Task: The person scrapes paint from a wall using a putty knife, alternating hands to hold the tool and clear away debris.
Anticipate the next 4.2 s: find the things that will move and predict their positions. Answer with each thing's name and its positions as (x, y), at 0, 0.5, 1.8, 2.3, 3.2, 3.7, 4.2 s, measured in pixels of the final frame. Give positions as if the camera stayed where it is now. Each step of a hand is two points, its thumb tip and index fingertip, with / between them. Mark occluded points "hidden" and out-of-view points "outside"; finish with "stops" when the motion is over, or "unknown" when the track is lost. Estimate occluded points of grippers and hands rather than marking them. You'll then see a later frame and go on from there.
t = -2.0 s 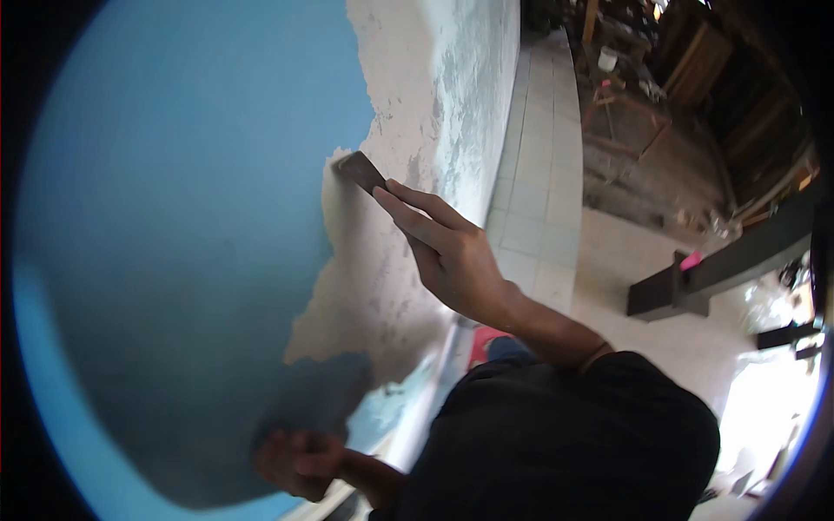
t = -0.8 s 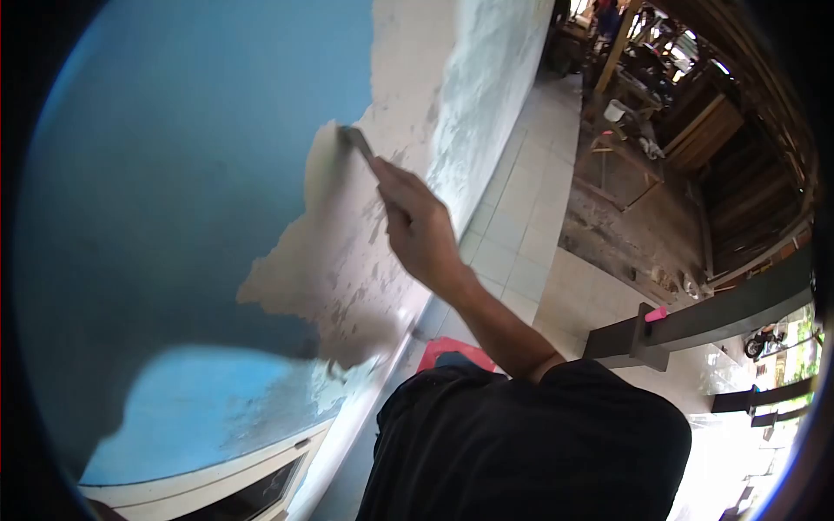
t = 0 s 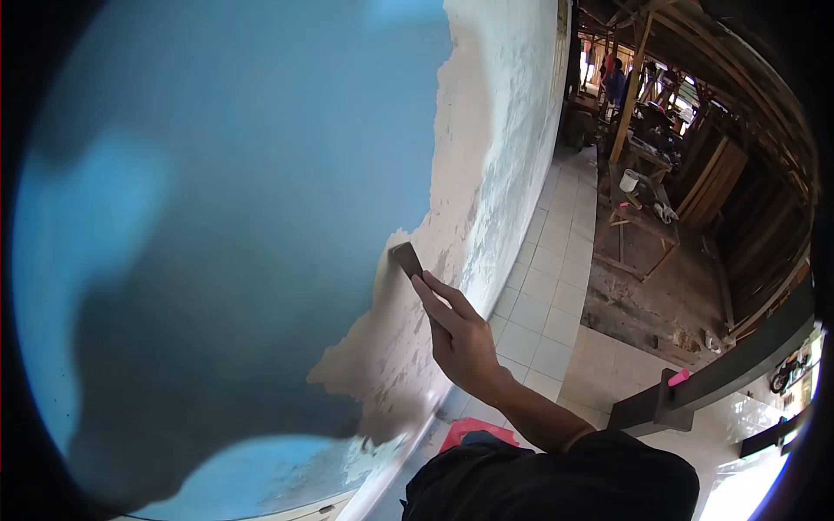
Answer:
metal putty knife with dark handle: (414, 271) (414, 266) (419, 258) (433, 230) (426, 257) (437, 233) (444, 222)
left hand: outside outside outside/(263, 491) (283, 514)/(273, 472) (286, 498)/(280, 456) (286, 496)/(281, 454) (287, 500)/(284, 460)
right hand: (436, 307)/(420, 271) (435, 312)/(421, 275) (433, 306)/(421, 266) (442, 296)/(432, 250) (444, 295)/(432, 254) (450, 284)/(439, 244) (454, 270)/(447, 230)

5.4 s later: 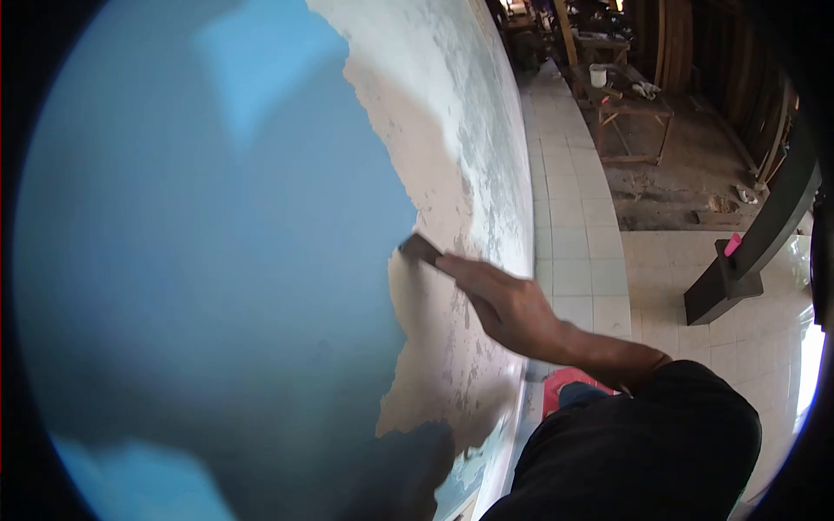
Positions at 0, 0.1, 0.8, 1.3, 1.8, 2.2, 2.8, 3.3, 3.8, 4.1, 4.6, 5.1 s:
metal putty knife with dark handle: (434, 257) (434, 258) (433, 262) (433, 266) (432, 277) (433, 288) (433, 259) (456, 280) (499, 256) (495, 244) (459, 236) (453, 242)

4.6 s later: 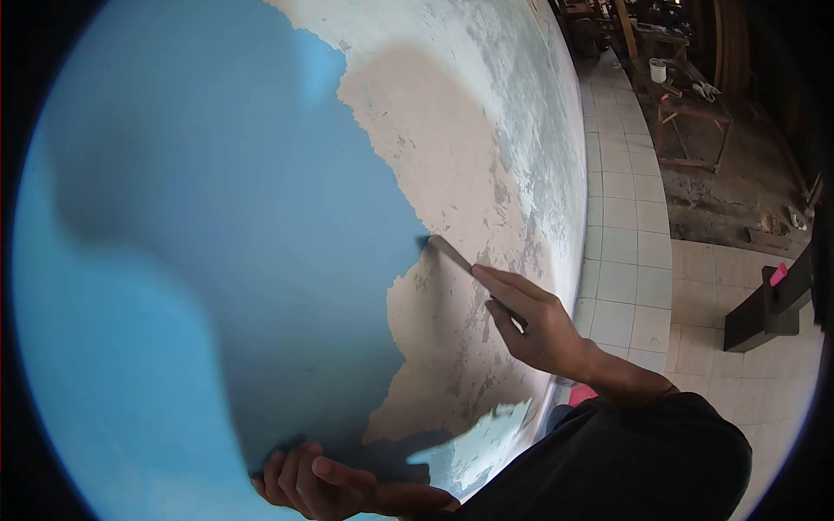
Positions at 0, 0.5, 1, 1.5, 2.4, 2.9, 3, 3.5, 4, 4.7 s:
metal putty knife with dark handle: (468, 267) (463, 271) (462, 273) (459, 273) (458, 274) (456, 271) (455, 278) (450, 266) (460, 280) (451, 283)
left hand: (307, 462)/(304, 448) (317, 470)/(323, 453) (322, 469)/(329, 451) (323, 471)/(332, 455) (326, 474)/(334, 460) (328, 476)/(336, 461) (328, 476)/(337, 461) (325, 475)/(336, 463) (323, 474)/(336, 466) (325, 503)/(348, 495)
right hand: (496, 306)/(479, 271) (488, 308)/(471, 280) (488, 307)/(471, 279) (488, 305)/(471, 275) (483, 308)/(469, 280) (487, 312)/(462, 283) (485, 312)/(460, 285) (480, 308)/(456, 281) (489, 312)/(464, 287) (479, 320)/(456, 293)

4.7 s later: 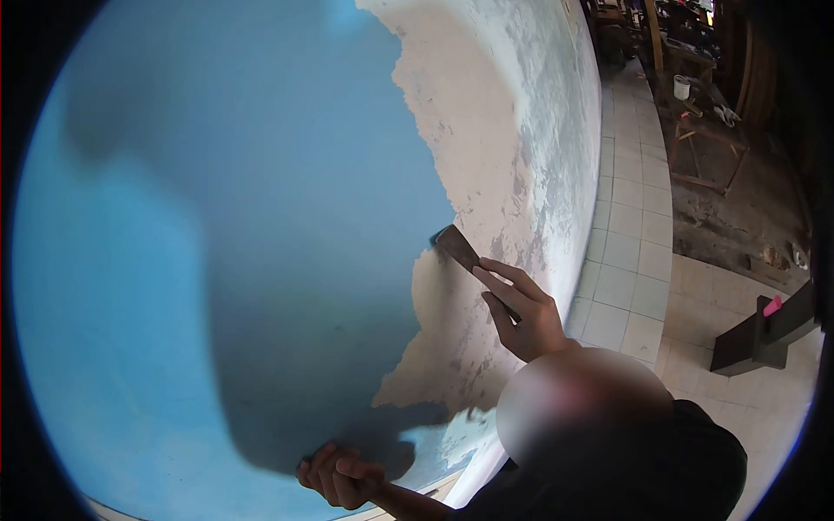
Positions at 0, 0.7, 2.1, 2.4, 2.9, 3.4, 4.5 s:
metal putty knife with dark handle: (472, 262) (459, 253) (469, 254) (470, 255) (473, 251) (473, 236) (462, 241)
left hand: (331, 463)/(352, 457) (363, 461)/(382, 456) (375, 452)/(391, 446) (374, 453)/(393, 444) (372, 450)/(392, 445) (370, 452)/(392, 446) (378, 456)/(396, 452)
right hand: (492, 299)/(476, 271) (479, 287)/(465, 259) (486, 292)/(475, 263) (486, 287)/(476, 256) (489, 288)/(481, 256) (489, 274)/(483, 242) (485, 281)/(466, 244)

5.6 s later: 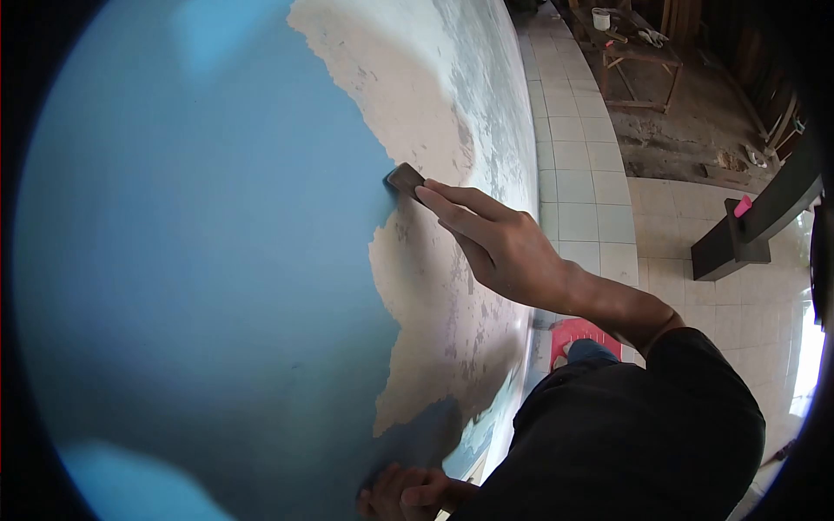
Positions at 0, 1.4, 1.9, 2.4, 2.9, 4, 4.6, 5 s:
metal putty knife with dark handle: (418, 189) (414, 248) (413, 234) (412, 221) (414, 233) (414, 206) (412, 231) (406, 255)
right hand: (460, 234)/(426, 194) (464, 280)/(419, 248) (459, 262)/(421, 230) (459, 253)/(418, 218) (460, 271)/(422, 229) (465, 251)/(422, 208) (464, 286)/(417, 242) (462, 288)/(409, 253)

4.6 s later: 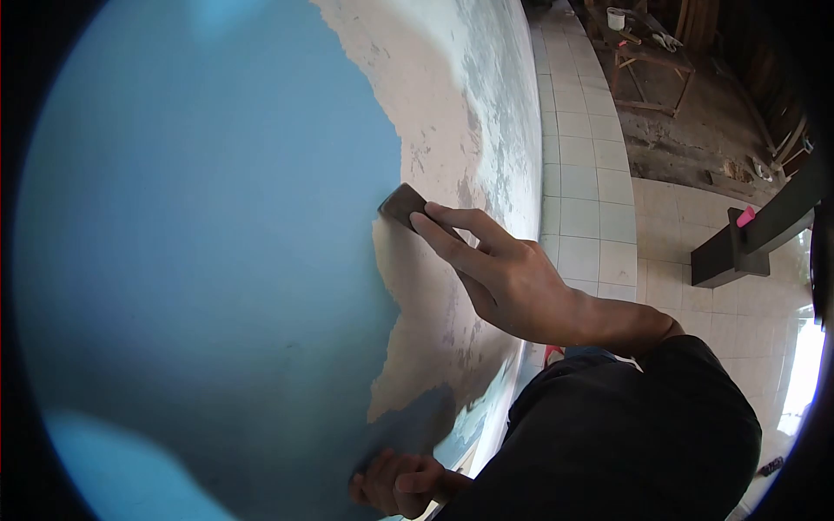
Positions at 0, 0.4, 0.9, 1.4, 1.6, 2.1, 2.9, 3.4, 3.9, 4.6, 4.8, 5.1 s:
metal putty knife with dark handle: (418, 211) (411, 235) (406, 234) (405, 237) (407, 234) (408, 218) (406, 194) (405, 178) (406, 163) (406, 177) (407, 184) (406, 166)
left hand: (386, 482)/(409, 461) (387, 485)/(409, 462) (388, 486)/(411, 464) (389, 487)/(409, 464) (400, 488)/(417, 468) stops
right hand: (468, 270)/(423, 222) (466, 272)/(415, 233) (466, 278)/(410, 239) (461, 278)/(406, 240) (465, 268)/(410, 225) (462, 256)/(409, 218) (459, 247)/(408, 205) (459, 236)/(410, 194) (461, 226)/(412, 183) stops

